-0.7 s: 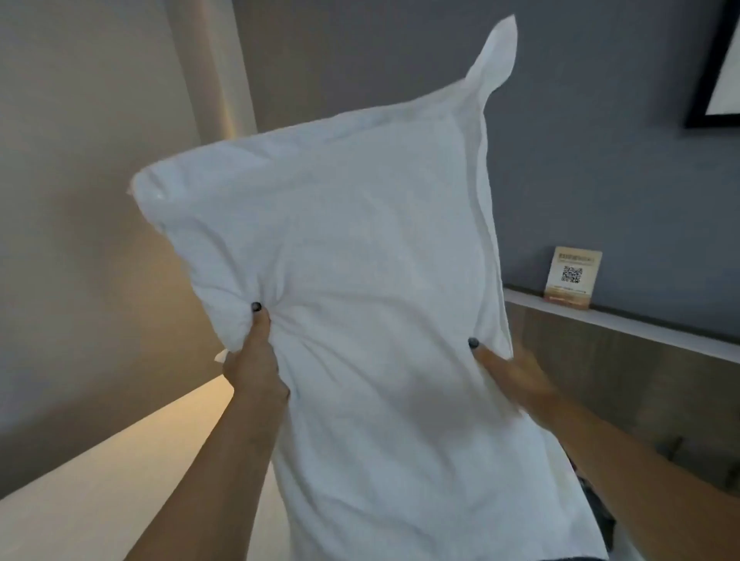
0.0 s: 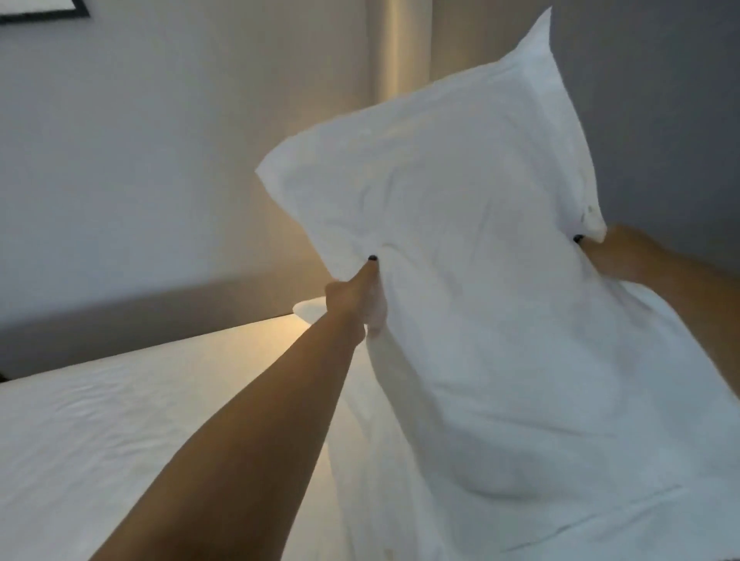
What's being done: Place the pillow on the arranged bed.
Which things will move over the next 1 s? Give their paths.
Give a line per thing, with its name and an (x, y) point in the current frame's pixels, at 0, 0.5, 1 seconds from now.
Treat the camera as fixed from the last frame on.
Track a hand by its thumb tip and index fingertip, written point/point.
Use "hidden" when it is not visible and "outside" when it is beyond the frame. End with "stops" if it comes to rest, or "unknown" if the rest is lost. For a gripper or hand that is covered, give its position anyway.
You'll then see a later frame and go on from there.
white pillow: (491, 301) (489, 375) (493, 389)
left hand: (380, 259)/(373, 279) (418, 366)/(397, 379) (444, 392)/(386, 379)
right hand: (564, 238)/(598, 232) (554, 330)/(563, 346) (535, 364)/(545, 343)

